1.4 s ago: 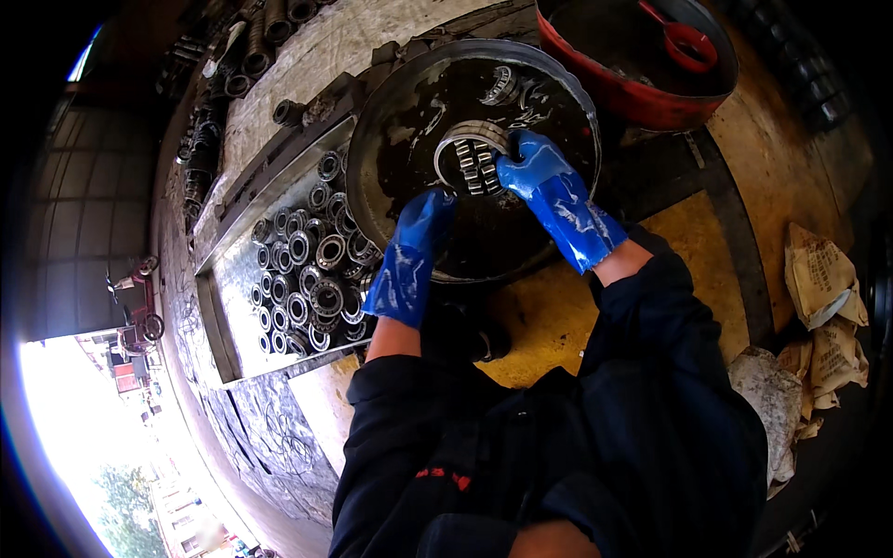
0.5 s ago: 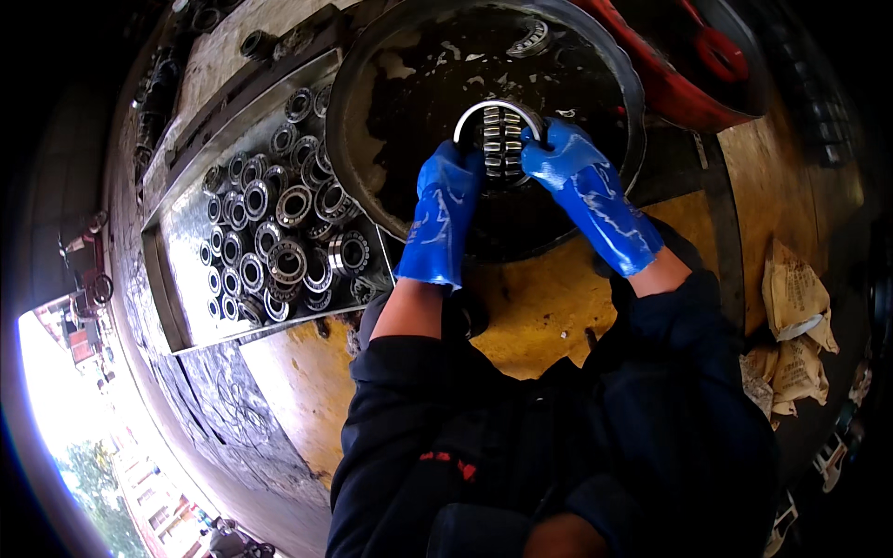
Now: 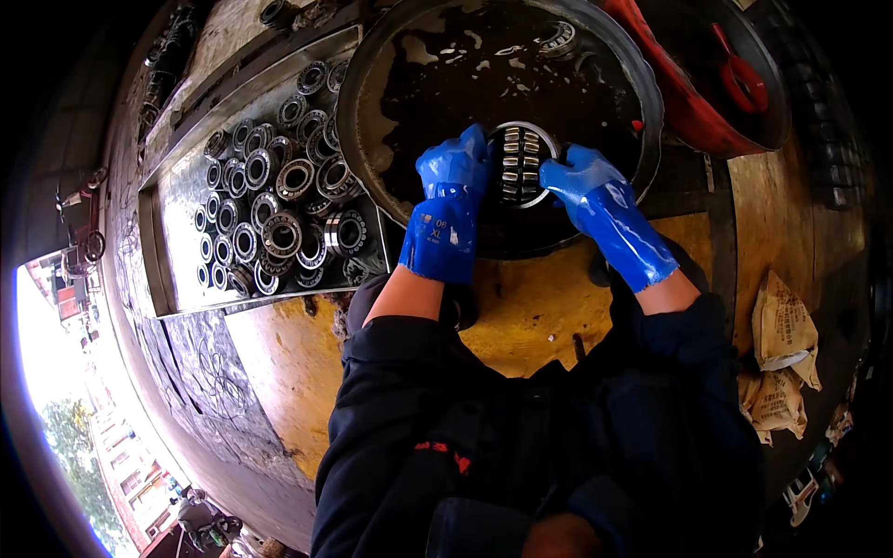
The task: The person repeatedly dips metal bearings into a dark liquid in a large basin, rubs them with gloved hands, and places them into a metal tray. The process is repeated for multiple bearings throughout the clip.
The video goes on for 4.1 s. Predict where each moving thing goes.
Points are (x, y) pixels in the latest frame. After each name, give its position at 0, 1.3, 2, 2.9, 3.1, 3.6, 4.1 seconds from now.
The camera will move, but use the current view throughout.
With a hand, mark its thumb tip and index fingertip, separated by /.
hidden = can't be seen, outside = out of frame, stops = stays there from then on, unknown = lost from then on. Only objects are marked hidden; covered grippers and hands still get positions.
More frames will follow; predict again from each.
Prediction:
steel roller bearing: (520, 163) (527, 177) (526, 138) (533, 151) (520, 144) stops
left hand: (490, 145)/(476, 140) (504, 157)/(500, 142) (503, 142)/(503, 148) (514, 155)/(516, 160) (492, 153)/(499, 152) (508, 157)/(513, 146) (484, 110)/(505, 126)
right hand: (545, 169)/(549, 169) (546, 177)/(546, 178) (550, 141)/(537, 139) (562, 122)/(571, 124) (569, 105)/(566, 113) (557, 141)/(569, 147) (556, 141)/(560, 142)

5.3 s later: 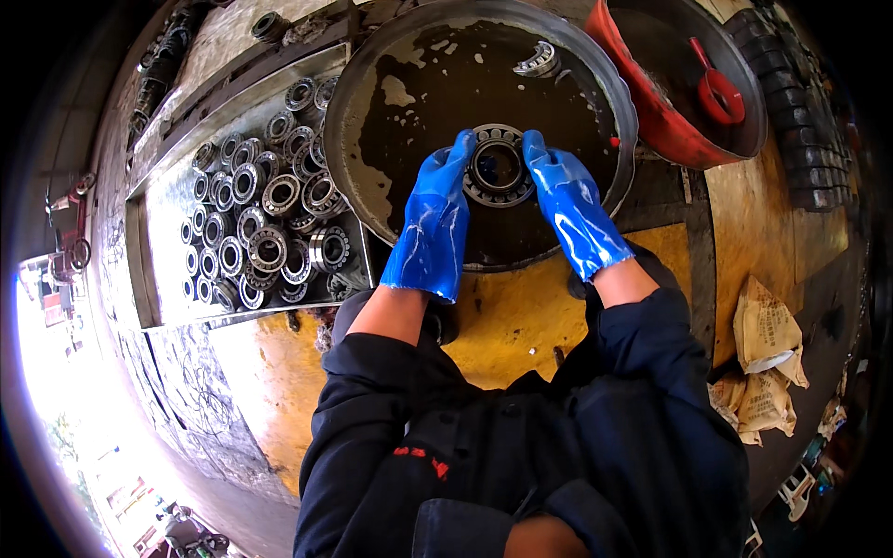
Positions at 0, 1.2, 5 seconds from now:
steel roller bearing: (497, 166) (286, 167) (204, 160)
left hand: (467, 132)/(475, 144) (287, 161)/(292, 141) unknown
right hand: (529, 132)/(533, 166) (498, 173)/(508, 176) (445, 136)/(444, 128)

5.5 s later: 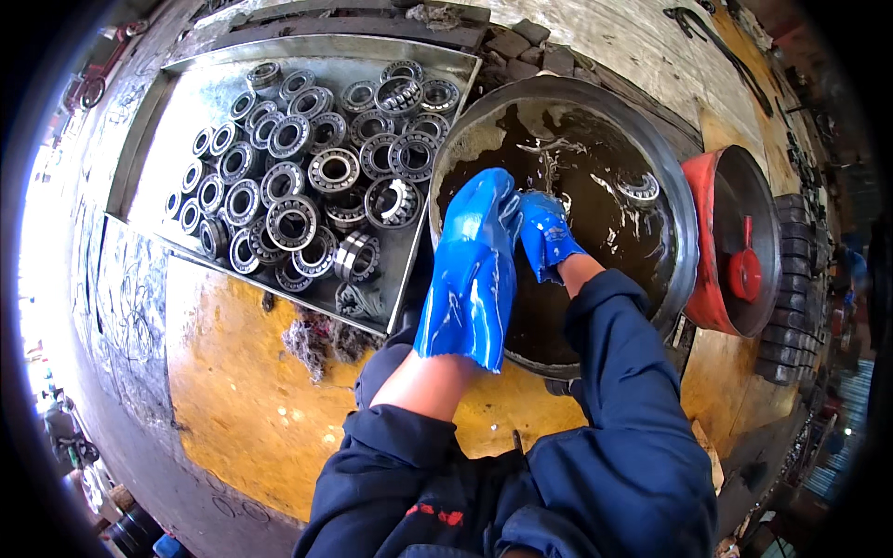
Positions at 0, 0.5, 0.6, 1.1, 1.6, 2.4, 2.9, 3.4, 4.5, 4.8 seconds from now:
steel roller bearing: hidden (549, 294) (549, 304) (546, 302) (545, 286) (546, 279) (571, 304) (575, 291) (568, 298) (572, 283)
right hand: (514, 222)/(518, 212) (561, 294)/(571, 284) (554, 300)/(567, 288) (533, 312)/(545, 303) (531, 295)/(550, 290) (539, 285)/(554, 274) (559, 312)/(570, 305) (562, 309)/(562, 310) (551, 302)/(555, 294) (549, 307)/(550, 294)

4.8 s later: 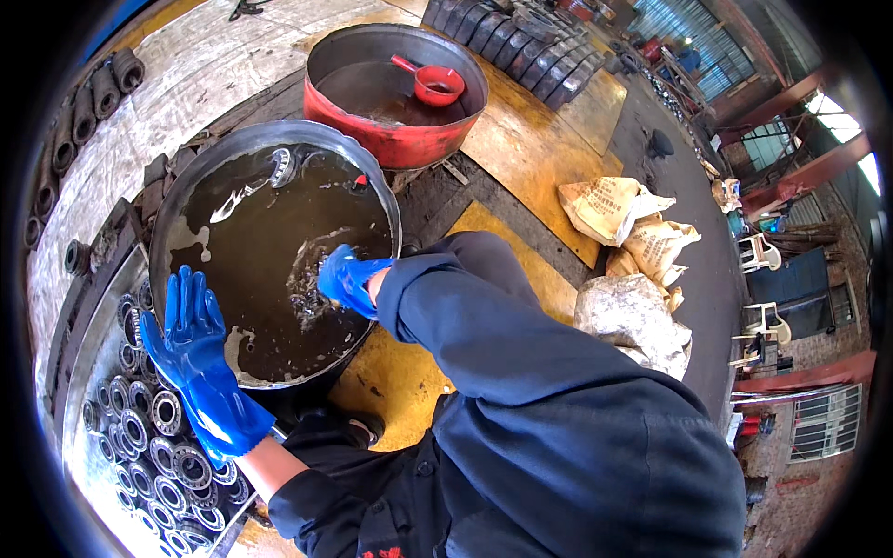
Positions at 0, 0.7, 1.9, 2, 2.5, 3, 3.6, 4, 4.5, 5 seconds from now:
steel roller bearing: (328, 268) (316, 279) (298, 276) (300, 277) (315, 282) (330, 288) (345, 265) stops
left hand: (143, 313)/(173, 281) (138, 323)/(166, 291) (164, 294)/(194, 276) (158, 302)/(187, 285) (167, 299)/(195, 285) (158, 317)/(187, 286) (160, 291)/(184, 270) stops
right hand: (339, 298)/(330, 291) (317, 296)/(321, 287) (314, 301)/(313, 300) (304, 306)/(302, 305) (310, 293)/(310, 294) (334, 293)/(334, 290) (343, 277)/(347, 265) (346, 278)/(351, 269) (347, 277)/(349, 267) (341, 281)/(346, 275)

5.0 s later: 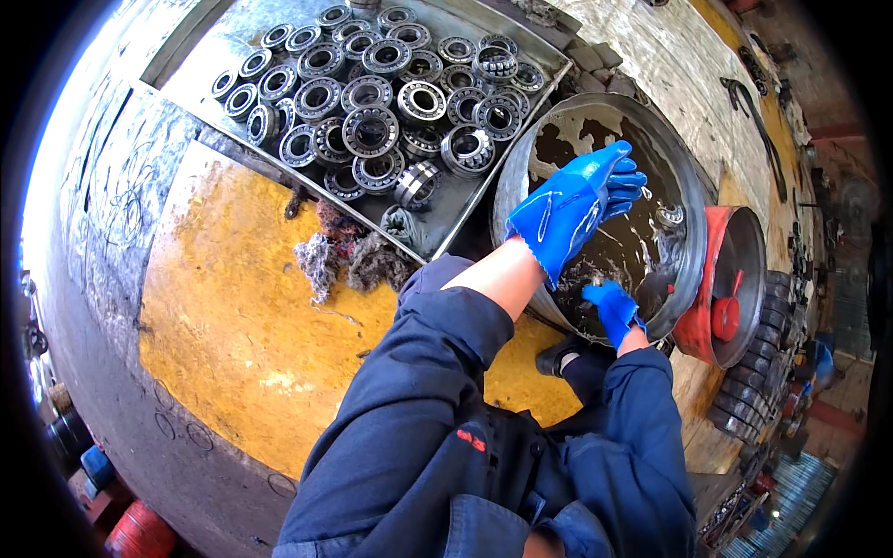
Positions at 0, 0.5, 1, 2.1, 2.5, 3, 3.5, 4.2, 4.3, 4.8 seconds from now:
steel roller bearing: (596, 285) (586, 279) (598, 287) (580, 288) (583, 279) (587, 282) (586, 281) (573, 281) (581, 278) (581, 278)
left hand: (606, 140)/(616, 159) (612, 141)/(623, 162) (609, 141)/(624, 163) (606, 142)/(621, 161) (595, 134)/(613, 155) (595, 136)/(605, 151) (586, 139)/(607, 148) (595, 139)/(606, 150) stops

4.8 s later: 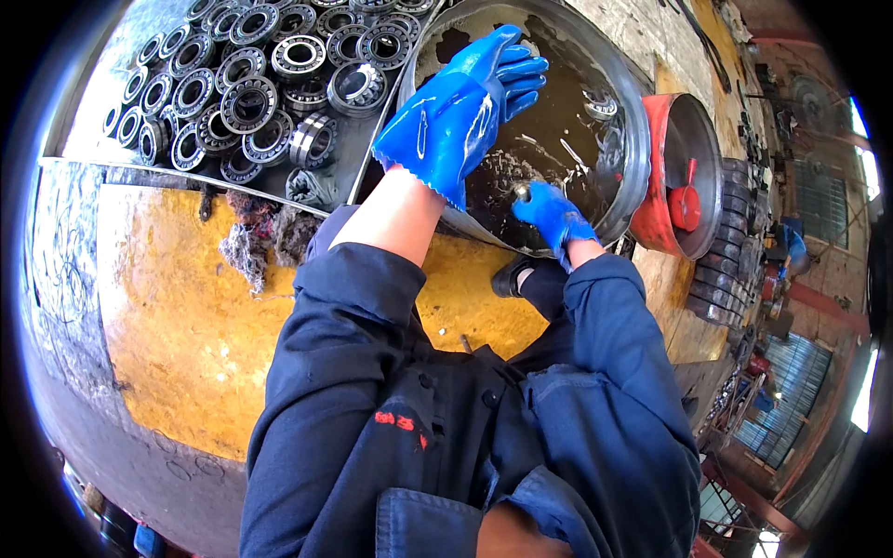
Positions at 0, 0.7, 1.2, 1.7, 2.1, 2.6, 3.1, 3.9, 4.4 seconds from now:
steel roller bearing: (523, 194) (513, 187) (515, 192) (504, 191) (525, 186) (517, 184) (518, 183) (511, 183) (509, 182)

